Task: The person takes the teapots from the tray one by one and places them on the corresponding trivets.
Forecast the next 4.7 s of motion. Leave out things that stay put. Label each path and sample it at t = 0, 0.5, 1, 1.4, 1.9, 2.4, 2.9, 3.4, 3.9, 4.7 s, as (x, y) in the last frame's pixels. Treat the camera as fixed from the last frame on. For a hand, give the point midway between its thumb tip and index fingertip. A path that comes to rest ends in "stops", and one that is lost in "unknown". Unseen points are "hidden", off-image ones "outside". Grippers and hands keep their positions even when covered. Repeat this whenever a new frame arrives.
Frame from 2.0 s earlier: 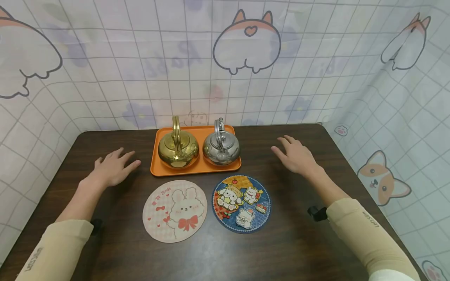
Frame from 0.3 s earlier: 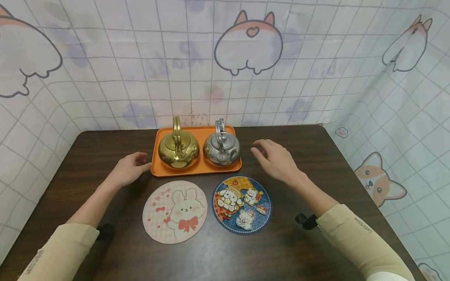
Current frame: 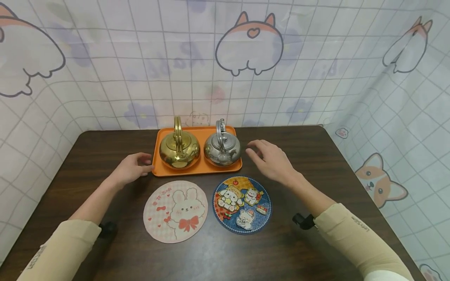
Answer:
right hand: (246, 148) (236, 148) (215, 159) (202, 164) (193, 160) (188, 154) (184, 152) (180, 151) stops

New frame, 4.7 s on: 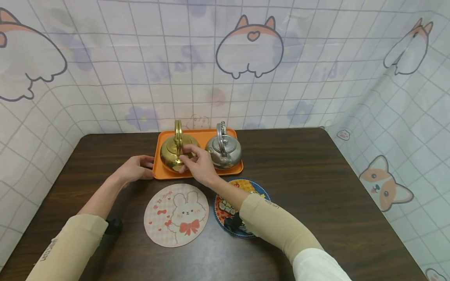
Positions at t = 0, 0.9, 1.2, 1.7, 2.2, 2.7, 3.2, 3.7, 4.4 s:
gold teapot: (179, 152) (179, 154) (179, 155) (176, 159) (176, 162) (175, 165) (174, 170) (174, 176) (172, 187)
right hand: (181, 153) (181, 153) (180, 154) (179, 157) (181, 161) (181, 165) (180, 170) (180, 176) (179, 187)

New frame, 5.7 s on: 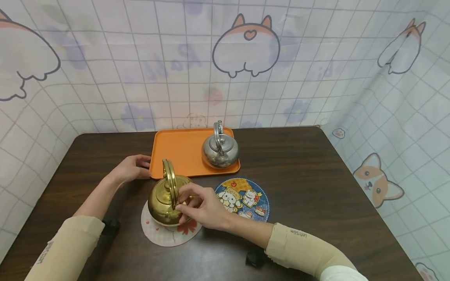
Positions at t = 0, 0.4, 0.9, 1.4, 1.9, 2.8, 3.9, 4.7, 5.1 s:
right hand: (178, 200) (175, 204) (179, 209) (207, 175) (224, 154) (218, 149) stops

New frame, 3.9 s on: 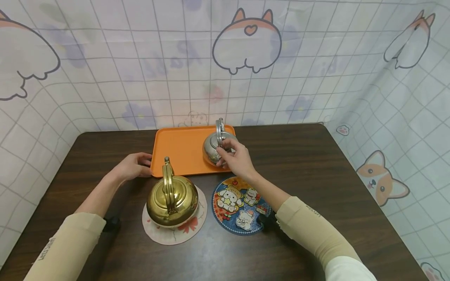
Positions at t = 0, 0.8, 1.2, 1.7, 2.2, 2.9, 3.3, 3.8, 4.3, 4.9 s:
silver teapot: (221, 148) (221, 148) (221, 148) (221, 148) (221, 148) (225, 147) (226, 146) (230, 150) (234, 155) (239, 162)
right hand: (217, 148) (219, 147) (220, 148) (221, 148) (224, 146) (228, 145) (230, 145) (234, 149) (239, 155) (245, 162)

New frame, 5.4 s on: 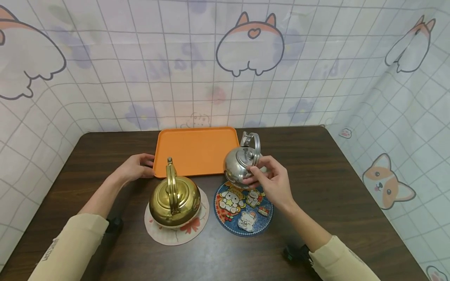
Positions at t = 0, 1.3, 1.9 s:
silver teapot: (245, 166) (246, 189) (245, 194)
right hand: (251, 166) (252, 194) (249, 199)

